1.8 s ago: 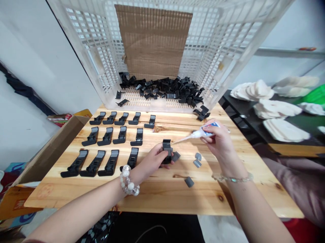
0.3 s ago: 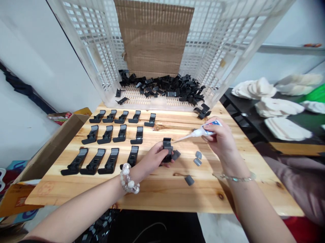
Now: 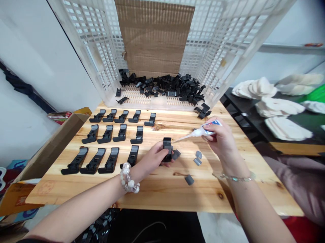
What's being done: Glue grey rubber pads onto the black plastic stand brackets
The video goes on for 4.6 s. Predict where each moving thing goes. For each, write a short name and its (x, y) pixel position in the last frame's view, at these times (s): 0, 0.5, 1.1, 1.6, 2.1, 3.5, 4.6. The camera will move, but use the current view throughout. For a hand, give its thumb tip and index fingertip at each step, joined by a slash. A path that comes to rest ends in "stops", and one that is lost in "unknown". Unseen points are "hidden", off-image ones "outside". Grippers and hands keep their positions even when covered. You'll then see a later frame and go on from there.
white glue bottle with long nozzle: (205, 130) (205, 130) (205, 130) (205, 129) (204, 130) (192, 125) (192, 121)
right hand: (204, 127)/(210, 126) (203, 128)/(209, 126) (203, 128)/(210, 126) (202, 128)/(210, 126) (201, 128)/(209, 126) (192, 130)/(193, 125) (193, 122)/(188, 125)

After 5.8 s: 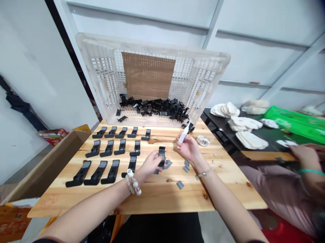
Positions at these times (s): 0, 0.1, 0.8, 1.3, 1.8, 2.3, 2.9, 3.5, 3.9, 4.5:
white glue bottle with long nozzle: (183, 136) (184, 136) (191, 134) (178, 146) (175, 149) (174, 150) (174, 151) (174, 151) (173, 150) (178, 144)
black plastic stand bracket: (161, 157) (161, 156) (161, 157) (161, 157) (162, 158) (163, 159) (164, 160) (165, 160) (164, 160) (149, 149)
grey rubber pad: hidden hidden hidden hidden (163, 153) (164, 155) (165, 155) (165, 155) (164, 154) (150, 145)
left hand: (166, 156)/(164, 157) (166, 156)/(164, 157) (165, 154)/(164, 156) (164, 153)/(165, 157) (164, 156)/(166, 157) (164, 157)/(167, 159) (165, 158)/(168, 158) (165, 159)/(169, 158) (164, 159)/(168, 158) (149, 149)/(150, 142)
right hand: (184, 139)/(182, 136) (183, 139)/(182, 137) (190, 138)/(189, 128) (168, 150)/(170, 150) (165, 152)/(167, 152) (165, 151)/(167, 153) (165, 153)/(168, 153) (165, 153)/(168, 153) (164, 152)/(168, 152) (168, 145)/(172, 148)

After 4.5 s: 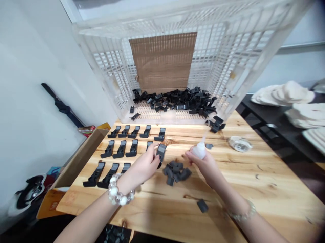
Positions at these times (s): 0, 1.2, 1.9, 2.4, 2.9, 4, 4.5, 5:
black plastic stand bracket: (160, 155) (160, 175) stops
black plastic stand bracket: (146, 132) hidden (163, 129) hidden hidden hidden hidden hidden
black plastic stand bracket: (160, 135) (160, 135) (167, 130) (162, 126) (165, 125) outside hidden hidden
black plastic stand bracket: (120, 150) (120, 150) (120, 150) (120, 150) (120, 150) (120, 150) (120, 150) (122, 138)
grey rubber pad: (161, 148) (162, 165) stops

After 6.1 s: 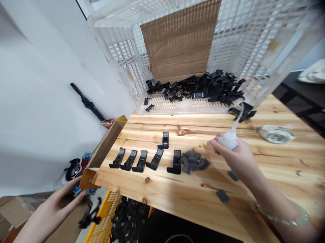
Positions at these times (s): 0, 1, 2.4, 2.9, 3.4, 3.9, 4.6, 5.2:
white glue bottle with long nozzle: (229, 140) (232, 141) (227, 143) (226, 142) (226, 140) (236, 137) (234, 139) (236, 137)
black plastic stand bracket: (176, 163) (176, 163) (176, 163) (176, 163) (176, 163) (176, 163) (143, 122) (144, 121)
black plastic stand bracket: (165, 141) (83, 212) hidden hidden hidden hidden hidden hidden
black plastic stand bracket: (141, 162) (141, 162) (98, 220) hidden hidden hidden hidden hidden
black plastic stand bracket: (155, 160) (155, 160) (155, 160) (158, 155) (132, 120) (133, 124) stops
grey rubber pad: (177, 153) (177, 153) (177, 153) (177, 153) (177, 153) (177, 153) (145, 118) (146, 119)
left hand: (84, 190)/(84, 176) (89, 211)/(90, 191) (102, 215)/(96, 202) (158, 163)/(158, 152) (133, 122)/(131, 118) (170, 154)/(167, 141) (145, 122)/(141, 117) (148, 120)/(144, 115)
right hand: (210, 140)/(216, 143) (211, 141)/(218, 143) (208, 143)/(215, 144) (208, 143)/(214, 144) (209, 140)/(216, 143) (215, 138)/(222, 140) (215, 139)/(222, 142) (217, 137)/(223, 141)

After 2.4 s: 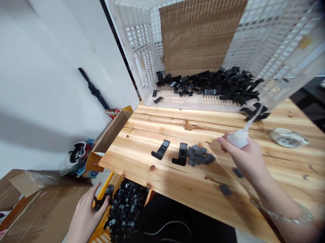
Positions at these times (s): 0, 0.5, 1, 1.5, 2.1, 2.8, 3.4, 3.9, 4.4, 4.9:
white glue bottle with long nozzle: (238, 139) (238, 138) (237, 137) (248, 135) (246, 136) (249, 135) (222, 142) (216, 145) (219, 147) (226, 140)
black plastic stand bracket: (181, 155) (181, 155) (181, 155) (181, 155) (152, 112) stops
black plastic stand bracket: (161, 151) (164, 146) (140, 110) (141, 114) stops
black plastic stand bracket: (158, 100) (158, 100) (158, 100) (158, 100) (158, 100) (158, 100) (178, 108) (194, 141) (196, 145) (192, 149)
grey rubber pad: (183, 146) (183, 146) (183, 146) (183, 146) (153, 109) stops
left hand: (107, 193)/(102, 182) (164, 153)/(164, 142) (141, 112)/(139, 108) (177, 146)/(175, 133) (153, 114)/(149, 108) (156, 112)/(152, 106) (179, 113)/(175, 114) (194, 149)/(190, 143) (196, 151)/(198, 142) (194, 146)/(197, 149)
right hand: (218, 138)/(225, 140) (218, 138)/(224, 139) (220, 136)/(225, 140) (226, 134)/(232, 137) (226, 135)/(232, 139) (229, 133)/(234, 137) (212, 150)/(211, 147) (212, 154)/(211, 150) (212, 155)/(212, 151) (206, 146)/(212, 146)

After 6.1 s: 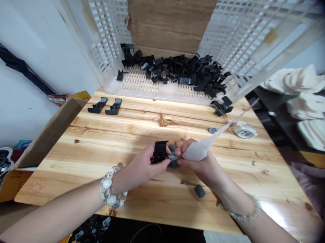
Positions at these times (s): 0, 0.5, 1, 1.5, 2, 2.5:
white glue bottle with long nozzle: (197, 151) (196, 148) (194, 149) (189, 154) (188, 154) (197, 144)
black plastic stand bracket: (160, 152) (158, 155) (159, 162) (166, 163) (168, 166) (166, 159)
grey rubber pad: (173, 157) (172, 158) (174, 162) (169, 165) (169, 164) (167, 160)
left hand: (171, 161)/(171, 154) (170, 160)/(168, 149) (169, 165)/(171, 151) (179, 179)/(178, 163) (176, 168)/(178, 162) (172, 158)/(175, 160)
right hand: (177, 163)/(183, 152) (179, 158)/(182, 149) (178, 161)/(180, 151) (171, 163)/(177, 159) (172, 165)/(176, 161) (182, 148)/(187, 144)

